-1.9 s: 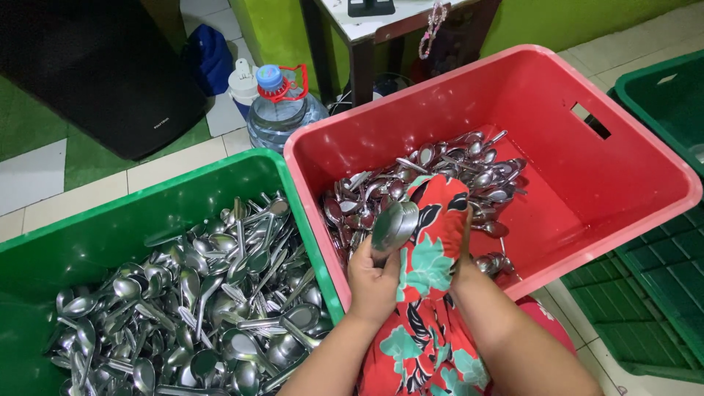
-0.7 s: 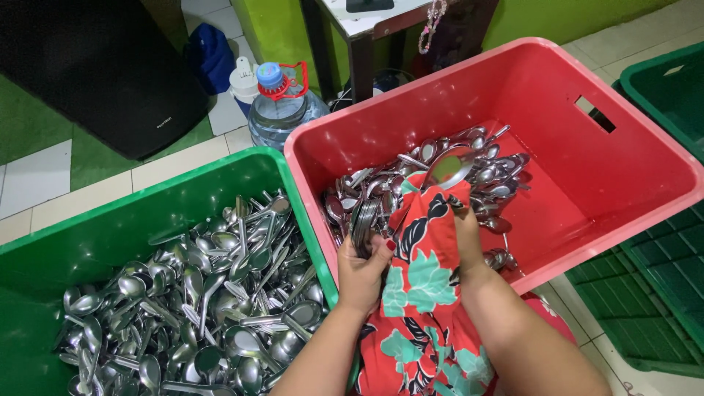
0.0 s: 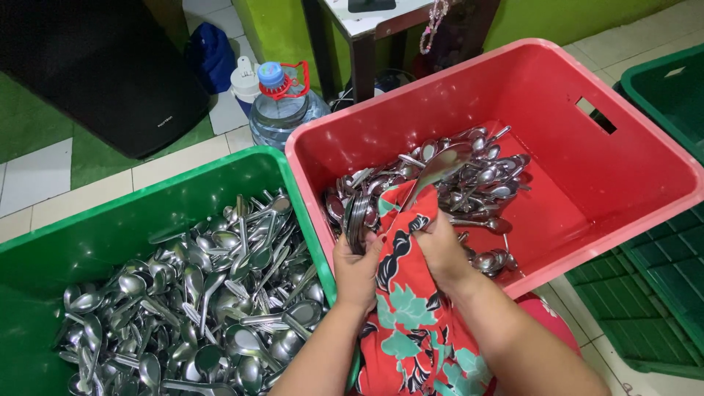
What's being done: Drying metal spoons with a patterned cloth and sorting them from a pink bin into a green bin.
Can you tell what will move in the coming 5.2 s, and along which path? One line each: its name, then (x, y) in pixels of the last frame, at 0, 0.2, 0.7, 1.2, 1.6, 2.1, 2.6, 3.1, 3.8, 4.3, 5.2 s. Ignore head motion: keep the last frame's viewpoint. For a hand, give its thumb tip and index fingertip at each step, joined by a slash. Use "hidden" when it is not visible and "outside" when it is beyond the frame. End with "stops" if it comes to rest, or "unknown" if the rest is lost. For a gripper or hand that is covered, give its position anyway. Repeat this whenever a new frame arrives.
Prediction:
red floral cloth: (411, 295) (413, 297) (429, 285) (423, 290) (428, 286) (425, 286) (436, 284) (424, 290) (427, 290) (415, 295) (422, 293)
bunch of metal spoons: (356, 224) (361, 220) (375, 217) (379, 227) (393, 236) (378, 226) (390, 232) (390, 235) (363, 229) (358, 225) (380, 228)
metal spoon: hidden hidden hidden hidden (436, 181) (426, 175) (419, 179) (413, 181) (443, 170) (425, 168) (291, 318)
left hand: (385, 235)/(373, 238) (374, 241)/(375, 238) (383, 233)/(394, 225) (394, 242)/(396, 235) (402, 252)/(405, 244) (395, 242)/(395, 235) (399, 254)/(401, 251) (394, 252)/(393, 245) (400, 238)/(393, 245) (382, 241)/(383, 240) (395, 242)/(399, 239)
right hand: (398, 234)/(400, 221) (394, 217)/(393, 206) (427, 183)/(402, 183) (418, 206)/(406, 187) (433, 209)/(443, 196) (400, 211)/(415, 175) (453, 171)/(453, 175) (408, 210)/(409, 218) (404, 219)/(405, 214) (391, 224)/(392, 206) (410, 213)/(403, 189)

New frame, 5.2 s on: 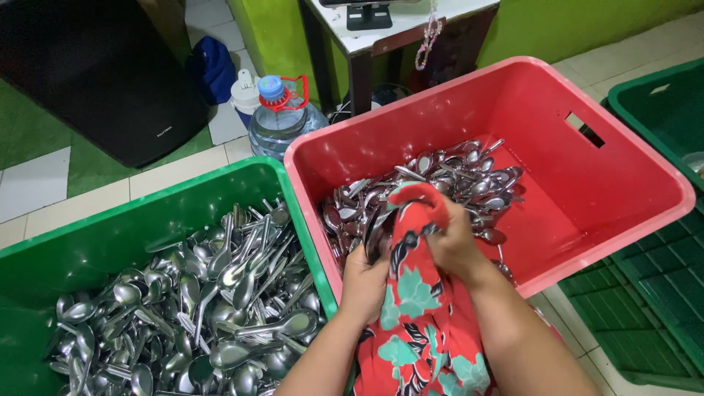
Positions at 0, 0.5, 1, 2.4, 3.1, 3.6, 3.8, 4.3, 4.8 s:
bunch of metal spoons: (377, 233) (388, 245) (373, 241) (379, 241) (358, 234) (356, 232) (360, 221) (376, 228) (385, 236)
metal spoon: hidden hidden (421, 182) (401, 182) (425, 175) (350, 201) (299, 307) (174, 320) hidden
left hand: (392, 247)/(395, 244) (404, 259)/(408, 254) (388, 252)/(393, 248) (385, 250)/(391, 247) (390, 239)/(384, 243) (370, 261)/(370, 244) (370, 255)/(373, 244) (397, 247)/(401, 248) (407, 257)/(404, 250)
right hand: (406, 218)/(399, 195) (426, 207)/(437, 186) (401, 215)/(402, 178) (442, 230)/(437, 214) (398, 227)/(400, 209) (386, 237)/(374, 221) (366, 242)/(368, 225) (396, 212)/(388, 196) (430, 195)/(431, 195)

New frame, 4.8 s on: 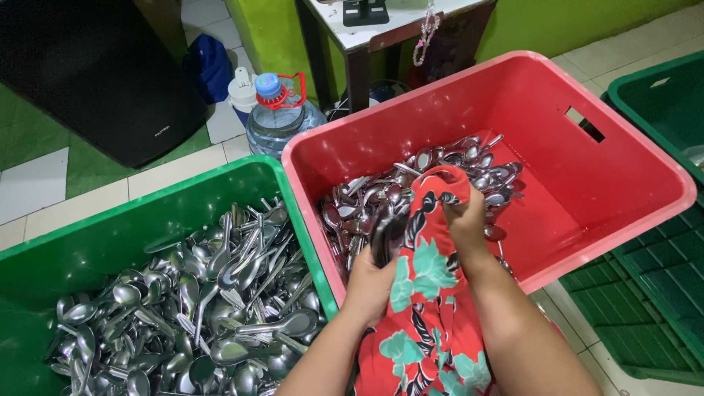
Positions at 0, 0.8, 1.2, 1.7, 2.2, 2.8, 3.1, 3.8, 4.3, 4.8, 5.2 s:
red floral cloth: (427, 288) (422, 288) (428, 282) (427, 288) (420, 291) (417, 292) (422, 292) (408, 318) (412, 299) (419, 294) (410, 295)
bunch of metal spoons: (385, 236) (371, 233) (377, 235) (388, 244) (385, 240) (366, 235) (368, 235) (360, 226) (371, 232) (379, 242) (362, 240)
metal spoon: hidden (422, 181) (442, 172) (426, 177) (412, 183) (423, 179) (437, 176) (318, 238) (269, 242) (213, 247) (213, 247)
left hand: (408, 258)/(404, 250) (391, 249)/(389, 245) (398, 251)/(393, 254) (408, 253)/(405, 251) (395, 253)/(393, 243) (382, 248)/(379, 247) (389, 243)/(383, 246) (370, 250)/(372, 245) (388, 248)/(391, 243) (400, 247)/(402, 249) (385, 242)/(386, 243)
right hand: (430, 195)/(431, 196) (394, 213)/(403, 185) (418, 190)/(428, 172) (430, 177)/(431, 183) (402, 198)/(403, 199) (393, 216)/(399, 209) (400, 212)/(402, 202) (367, 254)/(369, 243) (384, 225)/(385, 200) (420, 203)/(421, 211) (388, 228)/(391, 205)

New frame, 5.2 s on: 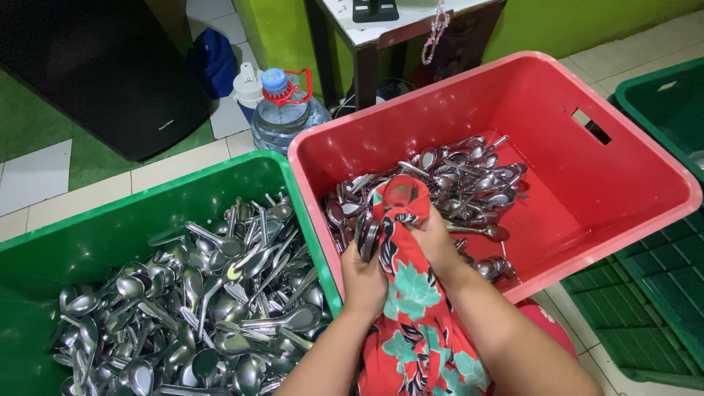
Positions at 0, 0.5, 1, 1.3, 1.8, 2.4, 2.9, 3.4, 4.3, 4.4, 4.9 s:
bunch of metal spoons: (366, 236) (377, 234) (383, 242) (381, 241) (379, 240) (367, 239) (357, 228) (366, 217) (385, 239) (379, 238) (376, 232)
metal spoon: (400, 194) (425, 185) (416, 189) (412, 190) (405, 193) (444, 173) (401, 178) (135, 365) stops
left hand: (389, 239)/(390, 240) (392, 244)/(394, 252) (400, 252)/(399, 254) (395, 248)/(395, 245) (388, 246)/(392, 244) (397, 238)/(389, 251) (381, 245)/(377, 242) (374, 230)/(385, 226) (399, 251)/(402, 247) (392, 246)/(399, 244) (393, 246)/(391, 254)
right hand: (391, 226)/(396, 203) (400, 211)/(414, 178) (416, 201)/(422, 186) (395, 216)/(403, 206) (391, 221)/(397, 211) (415, 210)/(420, 193) (400, 231)/(395, 205) (426, 200)/(422, 173) (419, 197)/(427, 202) (410, 209)/(416, 200) (402, 224)/(414, 177)

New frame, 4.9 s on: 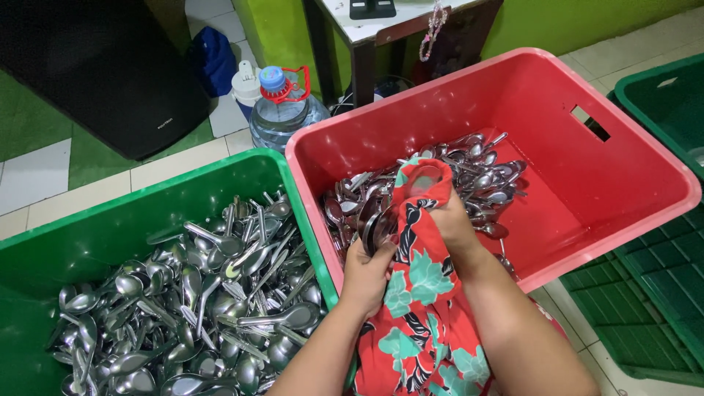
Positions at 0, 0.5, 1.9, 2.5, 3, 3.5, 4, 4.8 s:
red floral cloth: (424, 284) (430, 283) (418, 291) (412, 315) (412, 300) (412, 296) (417, 293) (415, 287)
bunch of metal spoons: (377, 228) (380, 228) (351, 221) (341, 220) (346, 219) (365, 213) (376, 229) (371, 230)
metal spoon: (424, 179) hidden (426, 211) (399, 271) (402, 197) hidden hidden hidden
left hand: (395, 243)/(392, 251) (399, 239)/(395, 248) (380, 226)/(379, 235) (369, 220)/(371, 214) (382, 230)/(381, 231) (376, 232)/(379, 234) (392, 240)/(394, 244) (387, 239)/(392, 243)
right hand: (404, 220)/(416, 173) (423, 179)/(427, 166) (406, 206)/(402, 199) (386, 242)/(385, 230) (388, 219)/(393, 200) (402, 204)/(404, 179) (401, 209)/(402, 196) (390, 214)/(399, 189)

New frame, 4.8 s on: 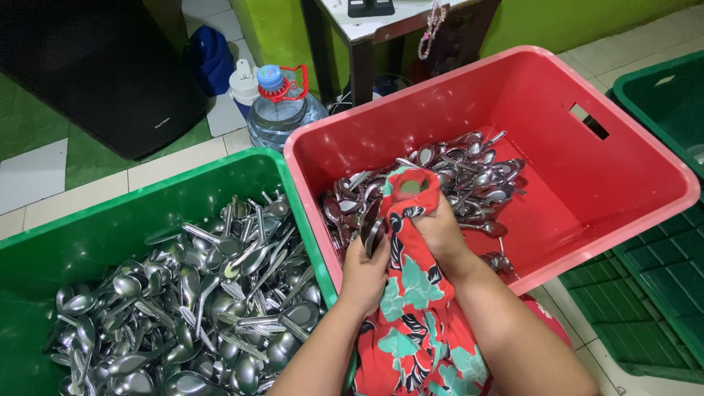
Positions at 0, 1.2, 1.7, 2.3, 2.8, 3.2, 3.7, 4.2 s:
bunch of metal spoons: (372, 231) (377, 235) (367, 231) (351, 220) (368, 213) (371, 226) (387, 234) (374, 230)
metal spoon: (410, 186) (390, 189) (446, 166) (388, 179) hidden hidden hidden hidden
metal spoon: hidden hidden hidden hidden hidden (398, 200) (410, 189) (420, 179)
left hand: (388, 240)/(392, 244) (390, 236)/(393, 230) (396, 238)/(391, 248) (374, 244)/(367, 242) (376, 233)/(378, 226) (395, 238)/(391, 233) (407, 245)/(411, 241) (393, 239)/(400, 237)
right hand: (390, 215)/(399, 189) (385, 216)/(386, 211) (401, 210)/(402, 201) (391, 229)/(393, 210) (407, 200)/(417, 177) (394, 225)/(390, 213) (424, 200)/(442, 195) (403, 208)/(413, 184)

